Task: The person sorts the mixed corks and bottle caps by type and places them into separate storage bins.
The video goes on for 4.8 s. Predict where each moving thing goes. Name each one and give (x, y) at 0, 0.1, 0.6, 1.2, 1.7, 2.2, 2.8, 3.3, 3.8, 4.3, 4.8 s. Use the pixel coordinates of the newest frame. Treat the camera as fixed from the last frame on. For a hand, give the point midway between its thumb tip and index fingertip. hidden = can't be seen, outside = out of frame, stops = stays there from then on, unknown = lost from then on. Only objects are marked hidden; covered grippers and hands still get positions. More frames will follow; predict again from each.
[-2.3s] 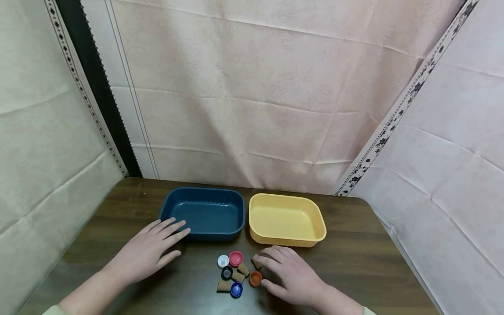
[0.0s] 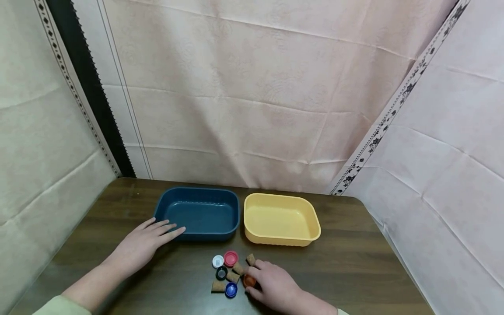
orange bottle cap: (250, 281) (250, 281) (250, 281) (250, 280) (251, 276) (248, 258) (237, 245) (227, 224) (221, 214) (217, 213) (216, 212)
right hand: (240, 282) (242, 283) (243, 284) (244, 282) (245, 277) (241, 260) (231, 248) (221, 228) (216, 217) stops

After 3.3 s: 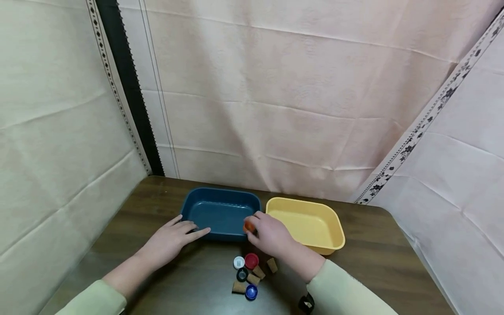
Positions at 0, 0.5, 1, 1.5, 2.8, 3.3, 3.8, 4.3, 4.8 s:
orange bottle cap: (249, 226) (243, 216) (239, 214) stops
right hand: (243, 229) (238, 218) (236, 215) (235, 216) (236, 212) (238, 214) (235, 231) (244, 259) (248, 275)

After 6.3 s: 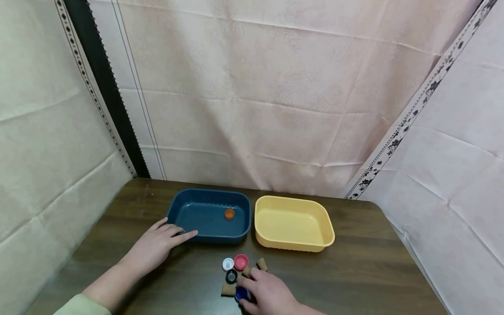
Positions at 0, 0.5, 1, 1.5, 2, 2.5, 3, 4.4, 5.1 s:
blue bottle cap: (242, 294) (241, 295) (241, 296) (242, 297) (245, 292) (247, 274) (249, 254) (233, 222) (228, 224)
right hand: (235, 295) (234, 296) (234, 298) (236, 299) (237, 292) (241, 276) (242, 256) (228, 224) (225, 227)

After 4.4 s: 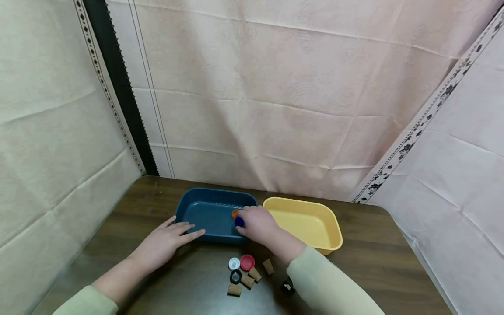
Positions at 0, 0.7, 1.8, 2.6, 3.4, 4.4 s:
right hand: (234, 224) (232, 227) (228, 225) (228, 219) (244, 254) (268, 276)

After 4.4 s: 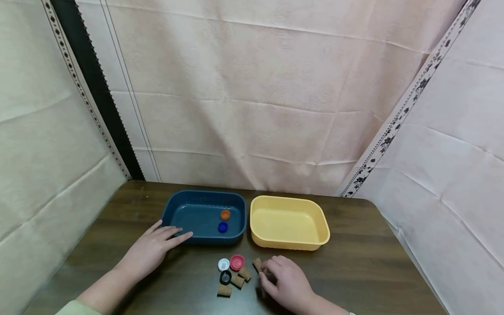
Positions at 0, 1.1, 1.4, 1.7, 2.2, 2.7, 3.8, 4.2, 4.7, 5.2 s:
brown cork: (258, 265) (258, 265) (258, 265) (257, 265) (258, 265) (259, 264) (264, 248) (270, 232) (273, 216) (270, 213)
right hand: (258, 274) (257, 273) (257, 272) (256, 270) (256, 270) (257, 269) (262, 251) (266, 234) (270, 216) (268, 212)

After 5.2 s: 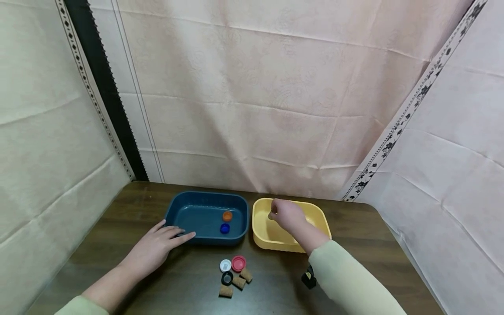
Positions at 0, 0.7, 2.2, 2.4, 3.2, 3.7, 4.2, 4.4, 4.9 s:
right hand: (270, 214) (267, 213) (265, 213) (264, 213) (260, 225) (254, 242) (249, 258) (247, 264) (242, 274)

